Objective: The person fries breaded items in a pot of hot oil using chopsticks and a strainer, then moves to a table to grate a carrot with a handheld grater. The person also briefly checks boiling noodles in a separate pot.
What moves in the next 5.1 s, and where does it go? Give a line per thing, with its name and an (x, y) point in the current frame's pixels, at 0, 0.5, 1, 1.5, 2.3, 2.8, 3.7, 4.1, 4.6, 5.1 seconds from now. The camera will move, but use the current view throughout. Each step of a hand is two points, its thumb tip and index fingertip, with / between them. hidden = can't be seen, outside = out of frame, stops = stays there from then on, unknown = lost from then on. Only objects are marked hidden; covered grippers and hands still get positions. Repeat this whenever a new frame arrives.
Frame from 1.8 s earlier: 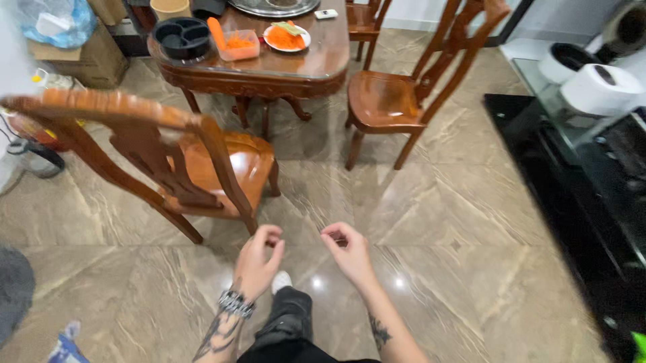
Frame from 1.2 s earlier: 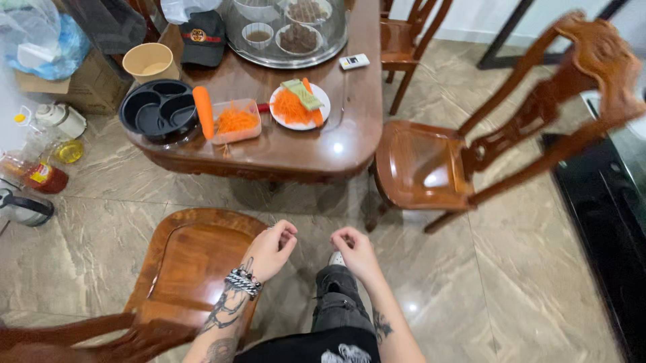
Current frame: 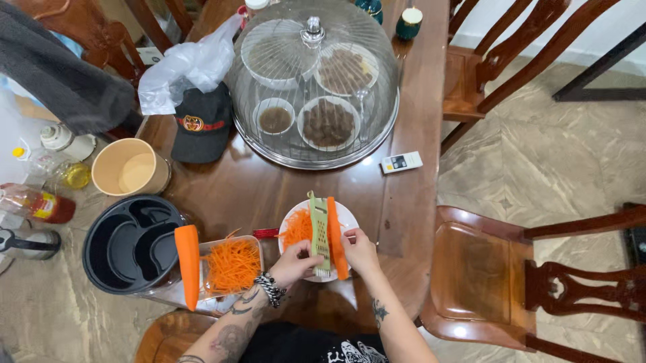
green handheld grater: (320, 235) (312, 230) (313, 233) (321, 225) (316, 262) (314, 228) (322, 223) stops
slim partly grated carrot: (337, 238) (342, 242) (357, 222) (365, 258) (364, 229) (364, 253) (333, 183) (333, 182) (332, 224) (350, 207)
left hand: (330, 251)/(323, 251) (314, 255)/(315, 239) (297, 215)/(323, 220) (283, 211)/(321, 201) (336, 223)/(345, 231) (314, 226)/(318, 207) (313, 182)/(335, 191) (317, 183)/(340, 194) (317, 183)/(339, 203) (316, 188)/(336, 203)
right hand: (340, 231)/(345, 230) (338, 245)/(341, 233) (348, 223)/(356, 219) (356, 253)/(358, 260) (354, 235)/(358, 232) (351, 249)/(358, 251) (332, 186)/(342, 183) (332, 194)/(341, 193) (334, 242)/(341, 244) (353, 222)/(361, 211)

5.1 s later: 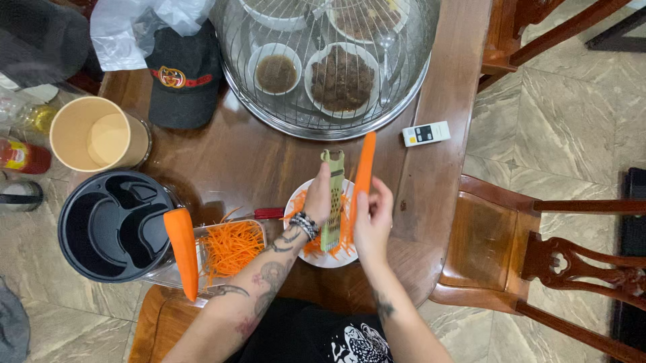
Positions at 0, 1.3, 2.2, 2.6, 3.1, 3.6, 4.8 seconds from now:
green handheld grater: (333, 202) (327, 192) (313, 239) (317, 226) (311, 216) (318, 208) (324, 213)
slim partly grated carrot: (361, 185) (338, 245) (346, 223) (350, 205) (363, 200) (355, 243) (335, 252)
left hand: (323, 158)/(342, 172) (320, 147)/(334, 162) (321, 265)/(311, 220) (290, 222)/(307, 209) (313, 213)/(315, 199) (318, 203)/(313, 181) (327, 207)/(325, 191)
right hand: (362, 196)/(371, 183) (339, 263)/(341, 253) (336, 218)/(329, 218) (330, 210)/(329, 207) (353, 212)/(354, 200) (346, 245)/(352, 231) (338, 241)/(342, 218)

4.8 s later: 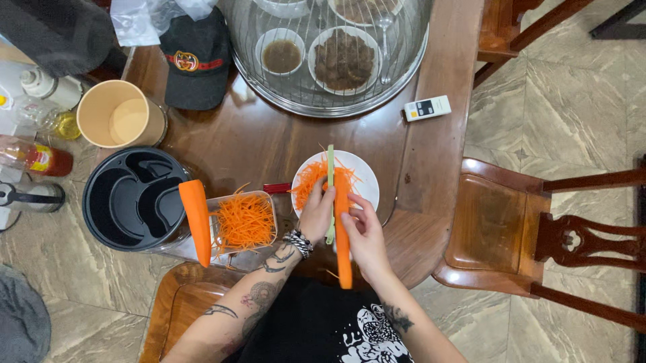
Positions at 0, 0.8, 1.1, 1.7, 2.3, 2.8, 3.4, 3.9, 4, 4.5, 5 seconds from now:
green handheld grater: (331, 194) (334, 207) (339, 220) (332, 226) (332, 202) (332, 194) (332, 195) (341, 204) (344, 209) (344, 220) (336, 207)
slim partly grated carrot: (342, 230) (344, 224) (349, 201) (363, 166) (350, 234) (341, 225) (340, 223) (348, 215) (352, 215) (364, 173) (376, 207)
left hand: (334, 186)/(331, 173) (334, 198)/(340, 197) (339, 209)/(343, 212) (334, 222)/(338, 206) (332, 192)/(335, 184) (332, 186)/(334, 178) (333, 185)/(332, 174) (342, 191)/(343, 180) (345, 198)/(345, 184) (349, 213)/(350, 195) (337, 199)/(337, 188)
right hand: (345, 218)/(348, 197) (343, 199)/(348, 183) (350, 173)/(353, 159) (382, 125)/(394, 112) (347, 209)/(348, 201) (342, 193)/(343, 188) (342, 190)/(345, 183) (350, 182)/(353, 179) (352, 178)/(355, 176) (381, 134)/(385, 135) (372, 177)/(365, 183)

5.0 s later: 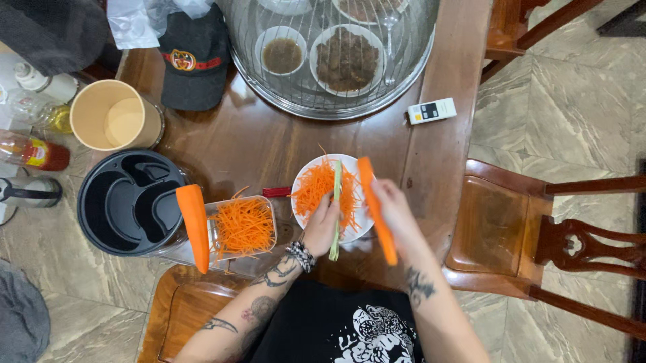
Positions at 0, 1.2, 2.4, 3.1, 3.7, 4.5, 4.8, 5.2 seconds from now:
green handheld grater: (336, 210) (342, 219) (330, 202) (341, 223) (332, 211) (327, 197) (332, 209) (339, 223)
slim partly grated carrot: (378, 211) (359, 177) (350, 233) (352, 190) (372, 229) (340, 225) (342, 210) (353, 184)
left hand: (337, 202)/(338, 190) (345, 214)/(348, 207) (331, 194)/(338, 188) (344, 217)/(346, 215) (332, 203)/(338, 201) (329, 194)/(334, 186) (337, 206)/(340, 200) (341, 220)/(344, 214)
right hand: (373, 180)/(366, 186) (367, 143)/(372, 144) (343, 204)/(349, 201) (354, 157)/(358, 157) (363, 194)/(366, 192) (338, 191)/(343, 191) (346, 172)/(351, 175) (361, 150)/(365, 154)

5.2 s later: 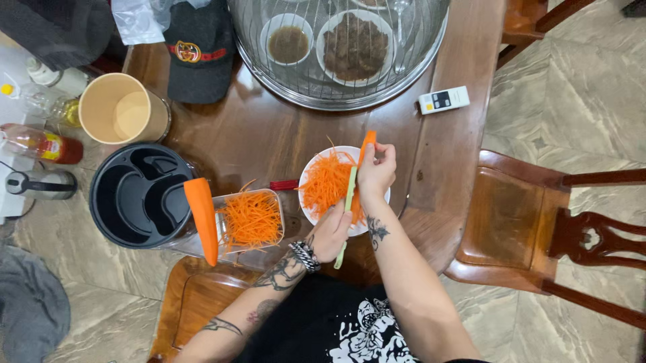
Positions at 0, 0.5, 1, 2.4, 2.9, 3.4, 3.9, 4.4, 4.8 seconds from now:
green handheld grater: (346, 216) (339, 213) (344, 199) (344, 221) (347, 196) (345, 192) (350, 202) (345, 220) (342, 200)
slim partly grated carrot: (361, 176) (388, 158) (363, 237) (391, 153) (364, 230) (356, 227) (360, 206) (374, 162) (374, 211)
left hand: (349, 213)/(352, 207) (339, 210)/(344, 201) (344, 192)/(351, 182) (346, 217)/(349, 205) (346, 189)/(351, 180) (346, 186)/(352, 178) (353, 200)/(356, 190) (347, 216)/(351, 207) (342, 192)/(345, 182)
right hand: (369, 141)/(373, 146) (398, 124)/(400, 128) (356, 203)/(362, 202) (415, 111)/(413, 114) (363, 208)/(369, 193) (355, 198)/(358, 188) (364, 174)/(369, 169) (389, 122)/(395, 122) (374, 184)/(373, 175)

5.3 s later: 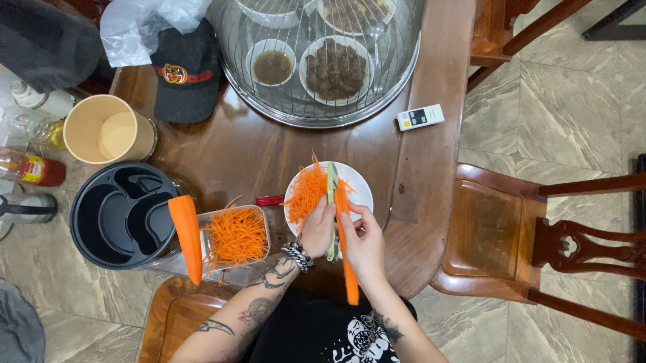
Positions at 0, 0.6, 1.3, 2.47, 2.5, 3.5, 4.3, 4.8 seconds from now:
green handheld grater: (332, 210) (336, 227) (330, 209) (329, 205) (329, 205) (334, 218) (338, 241) (334, 210)
slim partly grated carrot: (346, 244) (350, 191) (355, 244) (338, 235) (337, 235) (344, 226) (374, 173) (360, 238)
left hand: (331, 203)/(337, 195) (338, 223)/(343, 220) (328, 200)/(334, 191) (328, 202)/(334, 192) (328, 201)/(334, 193) (338, 213)/(341, 206) (338, 240)/(339, 242) (332, 203)/(340, 198)
right hand: (343, 217)/(345, 206) (355, 162)/(360, 157) (346, 230)/(355, 213) (336, 202)/(343, 190) (336, 202)/(343, 189) (345, 187)/(350, 180) (395, 125)/(397, 121) (353, 218)/(353, 216)

